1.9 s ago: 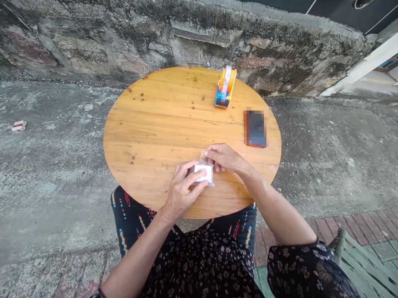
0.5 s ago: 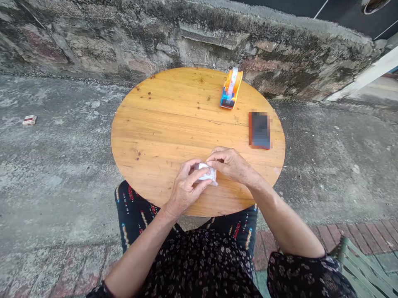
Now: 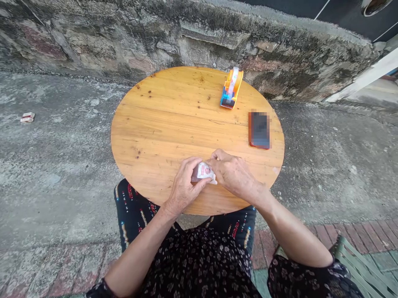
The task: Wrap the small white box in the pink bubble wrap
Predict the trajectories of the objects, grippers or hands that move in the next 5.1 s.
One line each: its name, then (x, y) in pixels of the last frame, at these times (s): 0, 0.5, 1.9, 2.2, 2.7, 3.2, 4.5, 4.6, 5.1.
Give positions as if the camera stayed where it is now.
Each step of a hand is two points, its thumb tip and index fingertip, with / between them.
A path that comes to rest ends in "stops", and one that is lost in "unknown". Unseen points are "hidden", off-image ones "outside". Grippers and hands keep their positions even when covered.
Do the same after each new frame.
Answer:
small white box with red logo: (205, 171) (204, 171) (205, 171) (207, 166) (210, 162) stops
pink bubble wrap sheet: (205, 172) (204, 172) (205, 172) (207, 167) (210, 163) stops
left hand: (209, 177)/(203, 160) (209, 177)/(205, 160) (199, 181)/(195, 153) (203, 175)/(199, 150) (207, 171)/(202, 148) (206, 171)/(203, 148) (208, 170)/(207, 152) (208, 170)/(207, 152) (206, 172)/(204, 150)
right hand: (212, 168)/(209, 169) (216, 172)/(207, 166) (210, 184)/(217, 154) (213, 175)/(217, 151) (213, 171)/(217, 149) (213, 174)/(220, 149) (209, 172)/(209, 154) (209, 172)/(208, 154) (224, 172)/(231, 150)

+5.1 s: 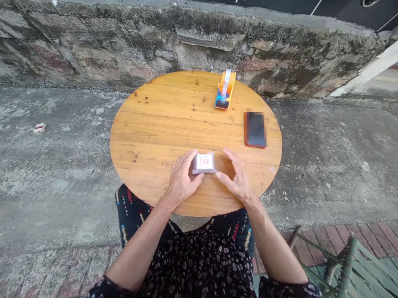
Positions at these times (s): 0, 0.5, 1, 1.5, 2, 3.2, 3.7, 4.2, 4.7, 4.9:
left hand: (200, 173)/(197, 151) (201, 172)/(197, 150) (201, 175)/(194, 148) (200, 172)/(197, 150) (195, 173)/(199, 160) (197, 174)/(197, 163) (196, 173)/(199, 158) stops
right hand: (218, 173)/(224, 150) (209, 172)/(212, 149) (207, 177)/(215, 150) (210, 173)/(215, 149) (209, 173)/(213, 155) (210, 174)/(211, 154) (209, 173)/(211, 157) (209, 175)/(212, 155) stops

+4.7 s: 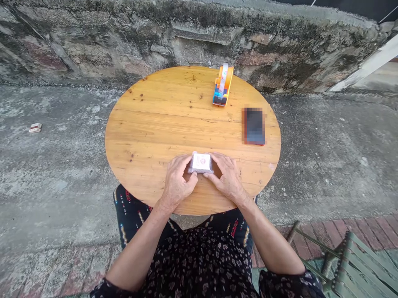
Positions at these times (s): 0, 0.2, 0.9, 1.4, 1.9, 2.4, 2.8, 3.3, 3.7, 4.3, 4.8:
right hand: (204, 173)/(207, 154) (203, 174)/(208, 152) (203, 175)/(205, 154) (204, 174)/(206, 155) (205, 176)/(208, 154) (221, 160)/(218, 158) (207, 159)/(204, 157) (201, 156)/(200, 157) (203, 153)/(202, 156) (202, 148)/(203, 151) (204, 143)/(205, 147)

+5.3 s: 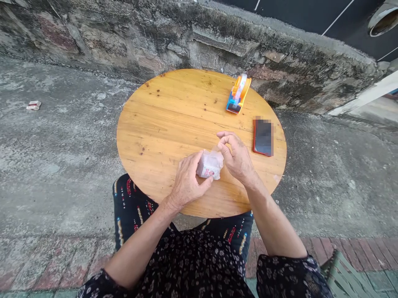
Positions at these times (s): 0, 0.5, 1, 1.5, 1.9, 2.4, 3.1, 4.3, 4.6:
small white box with red logo: (208, 168) (209, 174) (209, 170) (209, 172) (209, 169) (210, 166) (210, 166) (228, 159) (228, 159)
pink bubble wrap sheet: (210, 166) (211, 167) (213, 161) (214, 160) (215, 155) (213, 155) (212, 155) (218, 153) (219, 154)
left hand: (210, 177)/(204, 151) (213, 180)/(203, 149) (210, 179)/(203, 149) (212, 183)/(205, 150) (211, 180)/(207, 152) (209, 177)/(208, 157) (209, 177)/(208, 155) (205, 131)/(205, 134) (205, 130)/(203, 130)
right hand: (220, 144)/(220, 148) (226, 138)/(226, 143) (231, 124)/(233, 130) (235, 117)/(236, 123) (231, 112)/(232, 116) (225, 118)/(225, 121) (221, 127)/(228, 132) (234, 137)/(234, 141) (239, 140)/(239, 146)

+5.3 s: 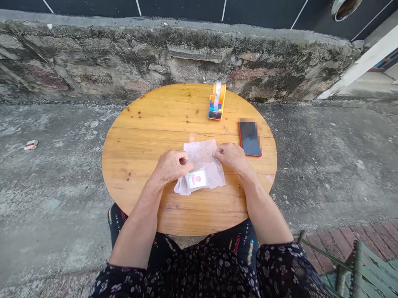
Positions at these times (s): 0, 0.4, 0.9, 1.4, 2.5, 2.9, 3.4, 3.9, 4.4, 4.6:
small white box with red logo: (197, 180) (197, 180) (197, 180) (197, 180) (197, 180) (225, 169) (246, 174) stops
pink bubble wrap sheet: (201, 166) (197, 160) (196, 158) (196, 165) (193, 175) stops
left hand: (190, 164)/(183, 168) (169, 157)/(168, 162) (170, 154)/(169, 159) (169, 156)/(169, 159) (168, 155)/(169, 157) (168, 155)/(169, 158) (169, 155)/(169, 158) (169, 155)/(170, 157) (196, 177)/(202, 168) (193, 184)/(196, 168)
right hand: (216, 153)/(219, 158) (221, 150)/(222, 154) (208, 161)/(209, 160) (223, 213)/(207, 208) (206, 186)/(202, 169) (226, 175)/(229, 154) (245, 192)/(243, 181) (208, 199)/(202, 195) (208, 186)/(202, 172) (203, 185)/(199, 169)

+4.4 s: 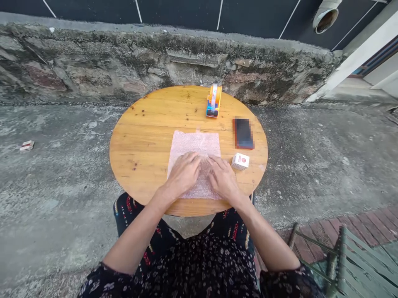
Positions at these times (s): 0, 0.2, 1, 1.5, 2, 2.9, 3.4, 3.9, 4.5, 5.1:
left hand: (198, 166)/(203, 159) (195, 173)/(197, 159) (189, 194)/(191, 183) (192, 185)/(193, 174) (193, 186)/(193, 174) (192, 186)/(193, 176) (201, 171)/(204, 161) (176, 175)/(176, 165) (188, 182)/(190, 174) (188, 182)/(190, 174)
right hand: (209, 173)/(203, 162) (203, 174)/(199, 160) (214, 185)/(209, 174) (203, 178)/(196, 168) (197, 167)/(190, 161) (213, 150)/(212, 143) (211, 158)/(209, 151) (212, 158)/(209, 151) (216, 168)/(213, 160) (250, 174)/(251, 160)

